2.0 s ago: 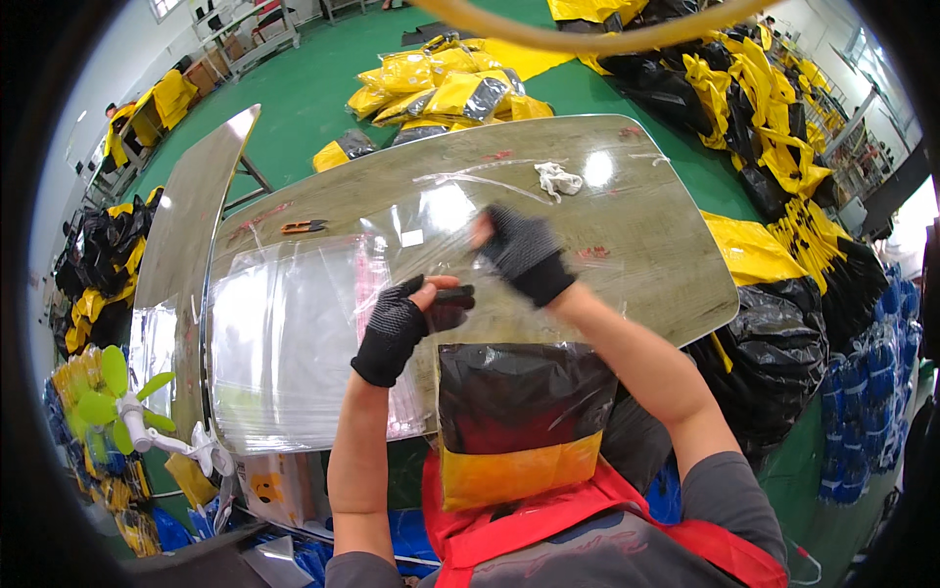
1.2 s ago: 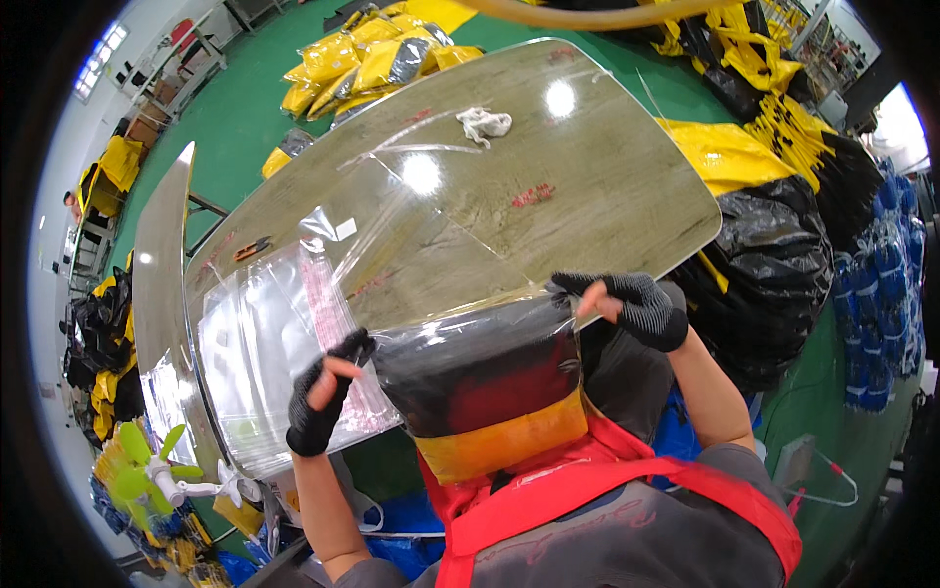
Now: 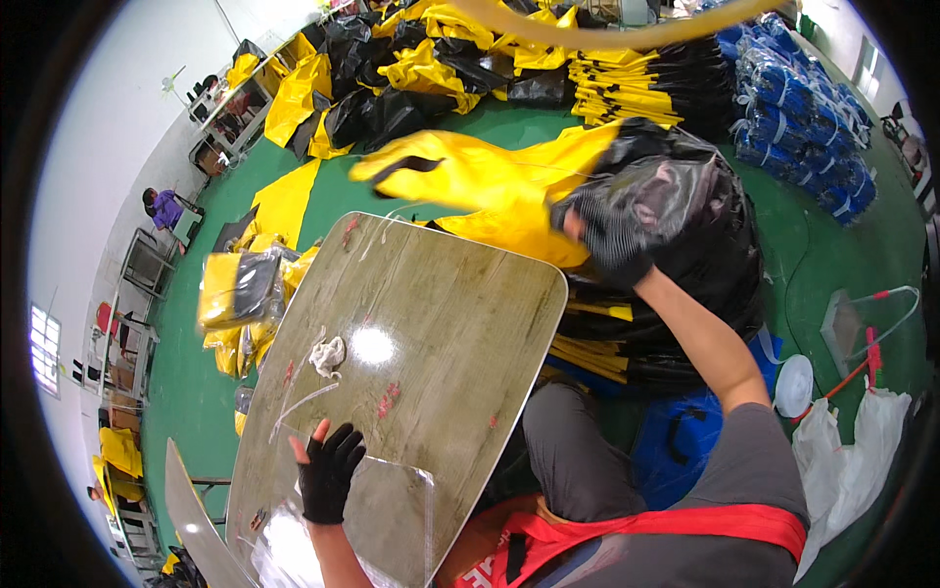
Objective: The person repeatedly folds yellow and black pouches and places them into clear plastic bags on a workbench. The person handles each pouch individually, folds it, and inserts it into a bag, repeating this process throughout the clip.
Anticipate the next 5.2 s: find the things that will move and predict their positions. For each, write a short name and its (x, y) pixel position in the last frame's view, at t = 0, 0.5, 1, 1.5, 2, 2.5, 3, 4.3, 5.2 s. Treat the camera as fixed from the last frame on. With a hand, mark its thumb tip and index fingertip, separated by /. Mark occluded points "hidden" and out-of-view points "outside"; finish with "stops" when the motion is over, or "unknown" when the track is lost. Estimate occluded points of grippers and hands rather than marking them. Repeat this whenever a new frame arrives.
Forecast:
yellow and black pouch with strap: (566, 198) (488, 415) (378, 449) (392, 459) (370, 464) (420, 518) (408, 538) (416, 483) (405, 474)
left hand: (284, 436)/(321, 419) (284, 438)/(300, 422) (256, 547)/(243, 532) (306, 562)/(297, 557) (455, 470)/(432, 430) (378, 533)/(346, 490) outside/(336, 569) outside (426, 513)/(390, 484)
right hand: (571, 228)/(566, 233) (587, 519)/(573, 499) (576, 259)/(580, 252) (518, 379)/(524, 355) (305, 276)/(289, 245) (546, 460)/(540, 438) (551, 492)/(527, 452) (416, 417)/(407, 396) (442, 396)/(437, 344)

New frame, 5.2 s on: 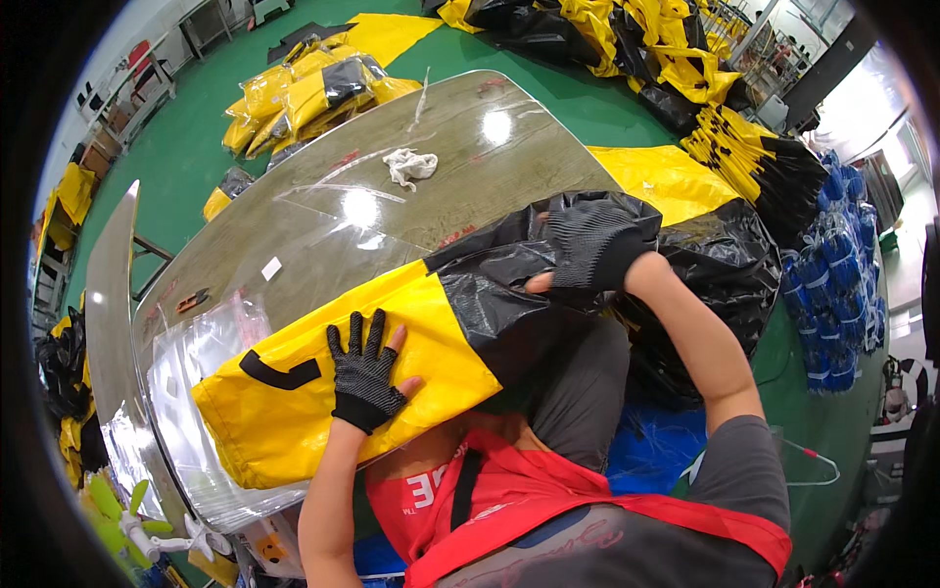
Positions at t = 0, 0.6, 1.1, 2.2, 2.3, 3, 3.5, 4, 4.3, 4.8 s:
yellow and black pouch with strap: (441, 323) (447, 314) (356, 366) (348, 365) (350, 361) (419, 318) (421, 327) (422, 326) (419, 324) (541, 290)
left hand: (417, 380)/(398, 328) (517, 288)/(495, 247) (367, 327)/(376, 295) (204, 436)/(220, 414) (197, 433)/(217, 410) (479, 297)/(450, 239) (455, 281)/(450, 233) (342, 308)/(305, 284) (388, 369)/(391, 337) (530, 364)/(509, 311)
right hand: (534, 269)/(548, 224) (632, 254)/(642, 252) (444, 384)/(400, 343) (322, 375)/(314, 343) (318, 376)/(311, 344) (380, 404)/(361, 383) (447, 335)/(457, 282) (457, 338)/(465, 284) (501, 368)/(487, 290) (589, 326)/(581, 307)

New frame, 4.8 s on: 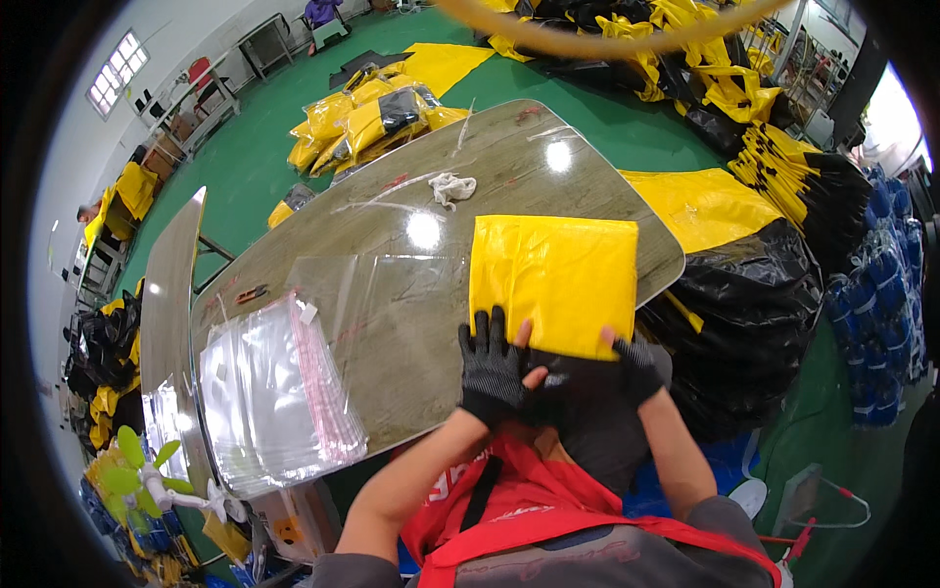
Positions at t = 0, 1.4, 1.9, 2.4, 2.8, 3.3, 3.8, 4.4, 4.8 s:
yellow and black pouch with strap: (554, 301) (475, 415) (448, 444) (453, 442) (447, 444) (462, 438) (469, 457) (483, 460) (469, 461)
clear plastic bag: (382, 306) (362, 308) (369, 326) (397, 312) (417, 320) (421, 311) (434, 326) (449, 364) (437, 376)
left hand: (542, 370)/(523, 320) (396, 361)/(405, 338) (392, 416)/(380, 379) (391, 425)/(374, 389) (354, 408)/(365, 391) (393, 437)/(397, 425) (374, 416)/(400, 408) (424, 456)/(417, 432) (385, 435)/(400, 421)
right hand: (599, 336)/(595, 319) (541, 434)/(535, 417) (450, 334)/(461, 326) (508, 359)/(522, 366) (529, 363)/(523, 366) (528, 418)/(526, 424) (523, 430)/(523, 408) (536, 433)/(523, 421) (533, 445)/(520, 436)

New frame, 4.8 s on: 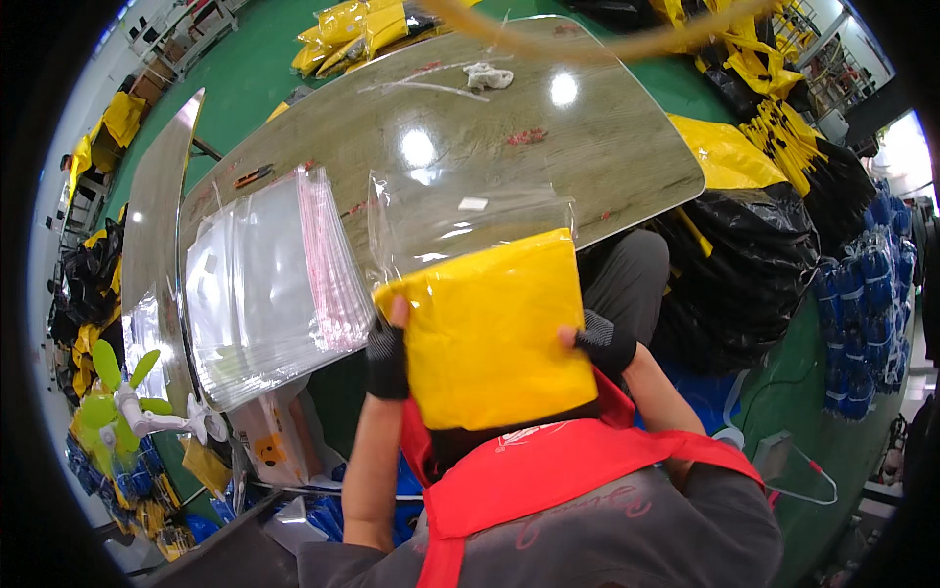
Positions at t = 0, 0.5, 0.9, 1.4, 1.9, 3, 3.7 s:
yellow and black pouch with strap: (492, 345) (490, 350) (488, 348) (498, 216) (569, 197) (522, 173) (502, 306)
clear plastic bag: (473, 243) (479, 250) (476, 296) (491, 202) (570, 186) (528, 152) (490, 259)
left hand: (401, 312)/(416, 299) (395, 277)/(420, 275) (447, 391)/(445, 358) (499, 343)/(488, 313) (498, 239)/(511, 155) (267, 160)/(311, 119) (291, 200)/(330, 192)
right hand: (564, 329)/(546, 323) (558, 355)/(546, 343) (566, 387)/(556, 357) (610, 275)/(614, 230) (588, 234)/(666, 148) (678, 118)/(658, 107) (591, 116)/(571, 145)

